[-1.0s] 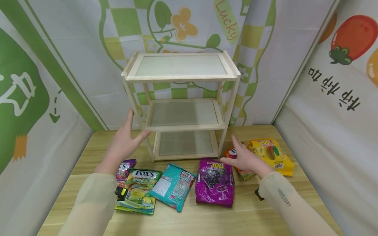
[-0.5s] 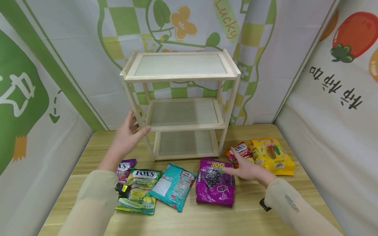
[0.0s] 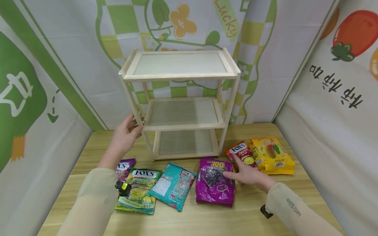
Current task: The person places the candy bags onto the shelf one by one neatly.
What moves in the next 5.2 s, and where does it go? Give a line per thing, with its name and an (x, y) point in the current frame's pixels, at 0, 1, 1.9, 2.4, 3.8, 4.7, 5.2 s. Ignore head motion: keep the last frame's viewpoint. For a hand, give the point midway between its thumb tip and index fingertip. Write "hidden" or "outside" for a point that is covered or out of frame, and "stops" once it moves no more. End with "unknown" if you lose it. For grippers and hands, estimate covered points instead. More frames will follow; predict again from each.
purple grape candy bag: (215, 181) (215, 181) (215, 181) (215, 180) (213, 181) (212, 177) (211, 172)
right hand: (223, 161) (221, 168) (216, 172) (217, 173) (217, 170) (214, 166) (213, 160)

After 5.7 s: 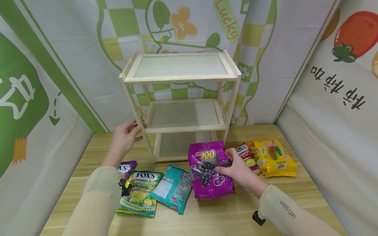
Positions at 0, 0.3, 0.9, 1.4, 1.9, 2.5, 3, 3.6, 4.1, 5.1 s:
purple grape candy bag: (211, 170) (209, 168) (207, 163) (205, 159) (203, 154) (200, 149) (198, 144) (194, 137) (190, 132) (181, 121)
right hand: (213, 159) (212, 157) (210, 152) (209, 149) (207, 144) (204, 139) (203, 133) (201, 127) (198, 123) (190, 109)

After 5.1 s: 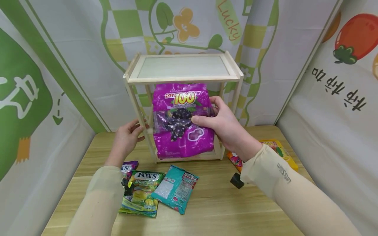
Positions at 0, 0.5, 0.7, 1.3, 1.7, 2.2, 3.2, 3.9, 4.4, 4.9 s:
purple grape candy bag: (183, 121) (178, 113) (176, 108) (170, 99) (166, 92) (164, 86) (157, 80) (154, 77) (153, 74) (157, 73)
right hand: (193, 110) (189, 102) (188, 98) (183, 88) (181, 82) (179, 77) (180, 68) (183, 63) (185, 62) (191, 61)

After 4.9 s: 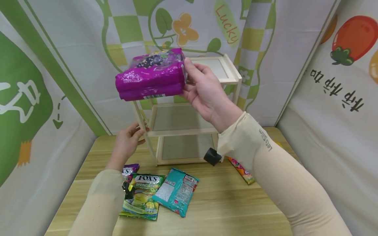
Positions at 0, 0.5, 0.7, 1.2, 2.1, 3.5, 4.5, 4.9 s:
purple grape candy bag: (151, 74) (152, 74) (152, 74) (153, 73) (154, 75) (155, 73) (154, 68) (155, 67)
right hand: (183, 62) (177, 66) (173, 70) (174, 70) (162, 76) (155, 79) (154, 73) (154, 71)

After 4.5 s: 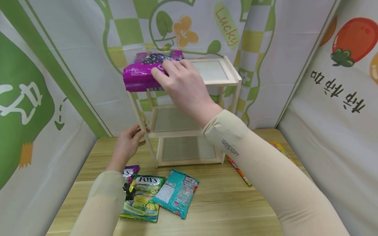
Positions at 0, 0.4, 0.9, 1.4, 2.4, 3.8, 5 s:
right hand: (154, 75) (154, 73) (154, 73) (154, 73) (175, 73) (201, 92) (216, 133)

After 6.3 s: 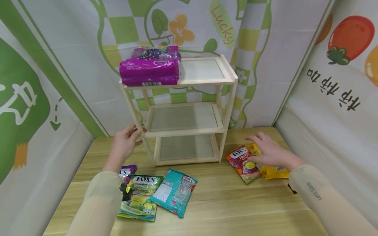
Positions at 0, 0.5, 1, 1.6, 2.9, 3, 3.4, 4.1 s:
yellow mango candy bag: (272, 166) (272, 166) (272, 166) (272, 166) (266, 159) stops
right hand: (239, 147) (252, 145) (264, 145) (273, 148) (277, 158) (277, 158) (276, 158) (273, 162)

